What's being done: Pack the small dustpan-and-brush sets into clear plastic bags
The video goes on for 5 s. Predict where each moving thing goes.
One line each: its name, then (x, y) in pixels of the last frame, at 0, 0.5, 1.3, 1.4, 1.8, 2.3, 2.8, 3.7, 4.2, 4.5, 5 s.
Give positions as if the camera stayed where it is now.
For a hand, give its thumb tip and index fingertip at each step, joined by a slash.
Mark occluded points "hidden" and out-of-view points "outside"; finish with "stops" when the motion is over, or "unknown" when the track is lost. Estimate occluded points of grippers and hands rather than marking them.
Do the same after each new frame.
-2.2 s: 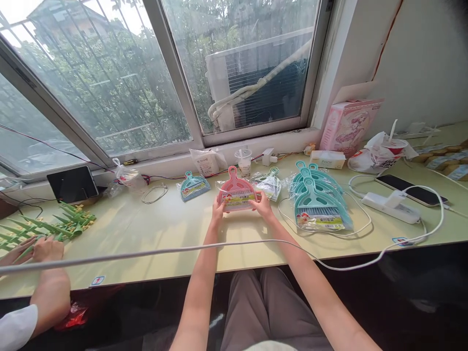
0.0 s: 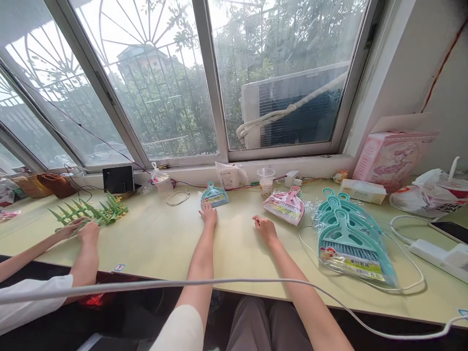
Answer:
small teal dustpan: (214, 196) (226, 221) (239, 215) (238, 214) (238, 212) (238, 217) (254, 213) (233, 215) (248, 228) (249, 228) (252, 230)
small teal brush: (215, 197) (229, 223) (240, 217) (238, 216) (239, 214) (240, 219) (255, 214) (235, 216) (249, 233) (250, 235) (254, 234)
yellow label card: (216, 200) (232, 229) (241, 225) (240, 223) (243, 222) (246, 225) (259, 216) (262, 239) hidden hidden hidden
clear plastic bag: (214, 197) (226, 223) (239, 217) (238, 216) (238, 214) (232, 216) (208, 212) (204, 220) stops
left hand: (219, 208)/(214, 200) (223, 231)/(224, 229) (230, 212)/(228, 207) (226, 211)/(224, 208) (225, 214)/(228, 213) (212, 213)/(214, 208) (209, 213)/(195, 210) (221, 212)/(223, 212) (237, 219)/(239, 219) (241, 220)/(242, 222) (243, 219)/(242, 219)
right hand: (256, 221)/(251, 222) (245, 233)/(240, 223) (254, 228)/(250, 228) (254, 228)/(251, 230) (246, 220)/(249, 226) unknown

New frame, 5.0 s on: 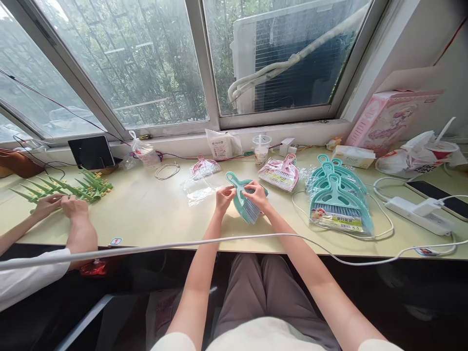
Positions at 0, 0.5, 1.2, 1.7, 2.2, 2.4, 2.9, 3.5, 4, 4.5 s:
small teal dustpan: (246, 198) (238, 193) (238, 199) (239, 195) (236, 195) (232, 193) (229, 192) (230, 193) (229, 192) (234, 196)
small teal brush: (248, 202) (248, 191) (278, 216) (279, 213) (278, 215) (253, 208) (238, 196) (243, 197) (244, 197) (235, 198)
left hand: (238, 189)/(237, 188) (226, 184)/(227, 185) (223, 189)/(224, 198) (224, 188)/(226, 188) (223, 187)/(224, 188) (222, 183)/(223, 183) (223, 184)/(226, 186) (221, 184)/(224, 184) (222, 182)/(223, 182) (226, 184)/(228, 185)
right hand: (241, 192)/(244, 191) (242, 181)/(246, 181) (273, 205)/(277, 202) (278, 199)/(273, 197) (275, 199)/(272, 198) (255, 197)/(256, 195) (242, 185)/(242, 185) (247, 186)/(248, 185) (248, 186)/(249, 186) (239, 184)/(241, 186)

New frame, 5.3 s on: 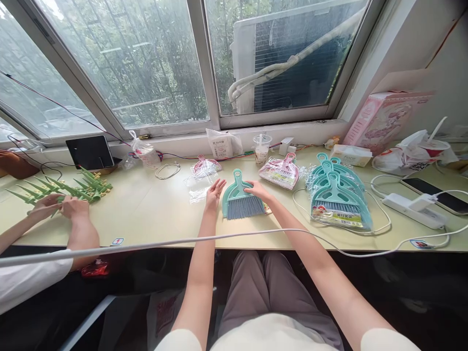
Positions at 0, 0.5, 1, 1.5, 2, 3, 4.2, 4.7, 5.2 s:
small teal dustpan: (241, 198) (242, 200) (240, 202) (238, 201) (245, 208) (243, 214) (222, 176) (232, 178) (240, 182)
small teal brush: (242, 200) (243, 202) (239, 204) (238, 203) (245, 211) (243, 216) (225, 178) (236, 179) (242, 183)
yellow label card: hidden hidden hidden hidden hidden hidden (260, 199) (258, 188) (255, 188)
left hand: (222, 182)/(222, 178) (241, 191)/(240, 190) (238, 189)/(236, 193) (235, 187)/(234, 191) (239, 199)/(241, 199) (239, 212)/(235, 208) (225, 184)/(218, 176) (235, 188)/(230, 178) (244, 189)/(236, 177)
right hand: (244, 191)/(239, 185) (240, 189)/(240, 187) (239, 189)/(240, 189) (239, 186)/(239, 185) (243, 191)/(245, 189) (236, 195)/(240, 200) (255, 198)/(253, 182) (253, 181)/(252, 184) (250, 183)/(252, 182)

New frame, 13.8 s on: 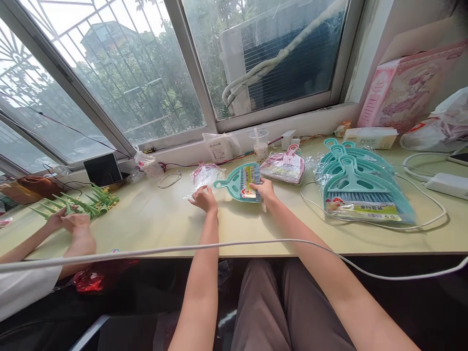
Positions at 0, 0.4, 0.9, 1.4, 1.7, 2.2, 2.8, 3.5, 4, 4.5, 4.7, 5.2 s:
small teal dustpan: (242, 182) (244, 179) (243, 174) (245, 171) (243, 176) (245, 177) (248, 176) (246, 177) (243, 176) (243, 173) (234, 176) (234, 183)
small teal brush: (244, 182) (246, 179) (245, 175) (248, 173) (246, 177) (248, 179) (250, 179) (248, 179) (246, 177) (246, 176) (237, 178) (236, 186)
yellow label card: (250, 181) (251, 179) (250, 176) (253, 174) (252, 178) (254, 183) (255, 186) (255, 185) (250, 177) (249, 177) (238, 178) (235, 187)
clear plastic bag: (202, 189) (219, 156) (227, 154) (243, 162) (243, 168) (245, 170) (249, 168) (246, 170) (242, 171) (243, 171) (236, 179) (234, 187)
left hand: (207, 188)/(209, 186) (222, 184)/(227, 178) (216, 174)/(213, 171) (245, 187)/(248, 184) (246, 189)/(242, 181) (249, 192)/(241, 178) (251, 195)/(245, 183) (249, 196)/(245, 186) (250, 196)/(246, 184) (243, 183)/(239, 181) (231, 183)/(228, 182) (230, 188)/(230, 185)
right hand: (247, 185)/(252, 180) (248, 182)/(253, 180) (246, 179)/(253, 178) (251, 178)/(256, 178) (249, 182)/(253, 181) (256, 178)/(256, 180) (259, 172)/(261, 175) (259, 170)/(259, 176) (249, 178)/(257, 174) (247, 173)/(256, 173) (248, 171)/(249, 176) (252, 175)/(250, 179)

